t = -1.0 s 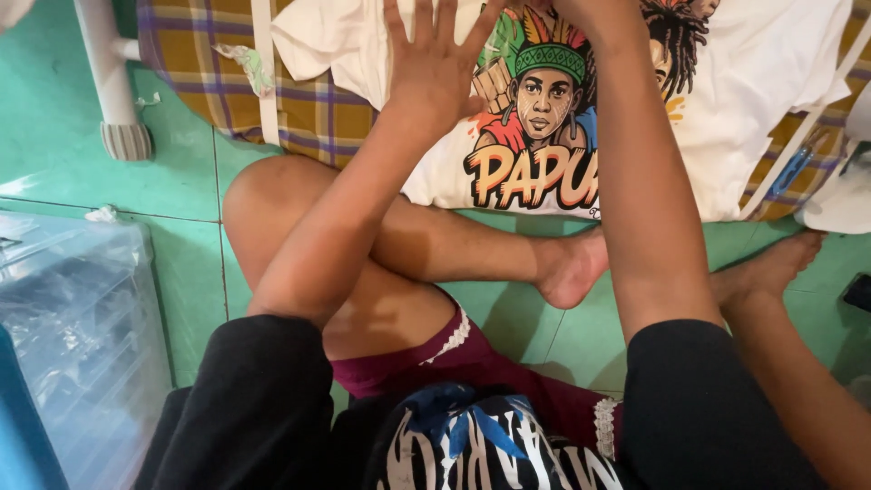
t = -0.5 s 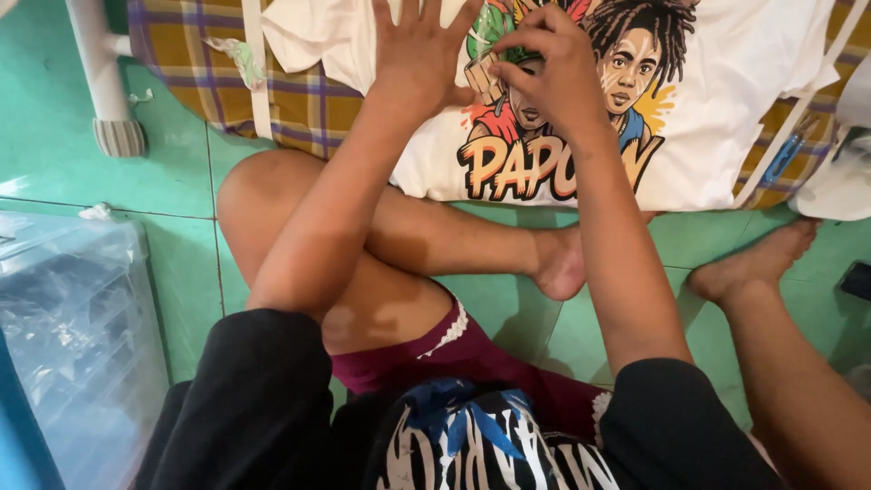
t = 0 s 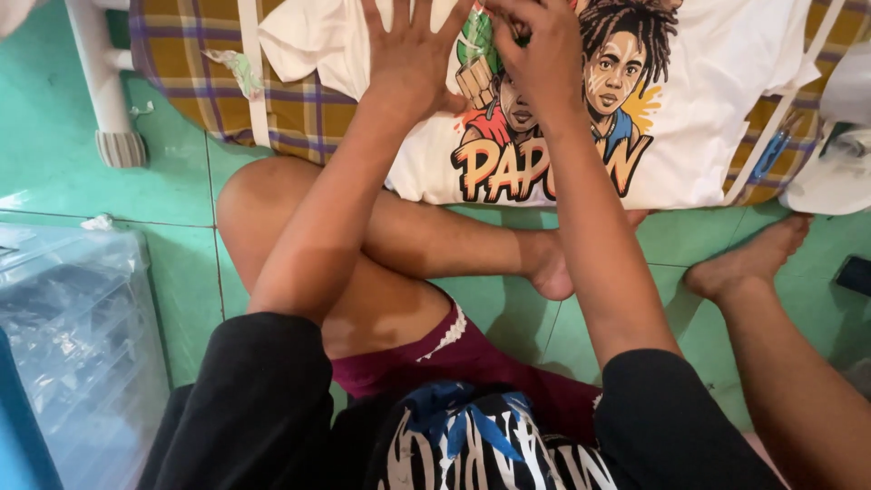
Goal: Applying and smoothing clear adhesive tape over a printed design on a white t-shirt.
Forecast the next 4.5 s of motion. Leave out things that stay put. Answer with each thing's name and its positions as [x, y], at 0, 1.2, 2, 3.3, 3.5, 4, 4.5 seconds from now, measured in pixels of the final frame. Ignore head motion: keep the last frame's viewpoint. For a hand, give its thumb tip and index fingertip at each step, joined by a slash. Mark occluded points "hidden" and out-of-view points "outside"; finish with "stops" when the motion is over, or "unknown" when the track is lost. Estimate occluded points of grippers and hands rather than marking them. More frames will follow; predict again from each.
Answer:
strip of clear adhesive tape: [479, 34] [473, 44] [473, 64] [473, 55] [474, 54] [471, 64] [468, 65]
left hand: [468, 108]/outside [473, 112]/outside [472, 118]/outside [467, 124]/outside [462, 134]/outside stops
right hand: [499, 18]/[488, 9] [466, 87]/outside [475, 114]/[484, 101] [498, 62]/outside [500, 86]/[482, 49] [466, 120]/[469, 111] [469, 117]/[470, 108]

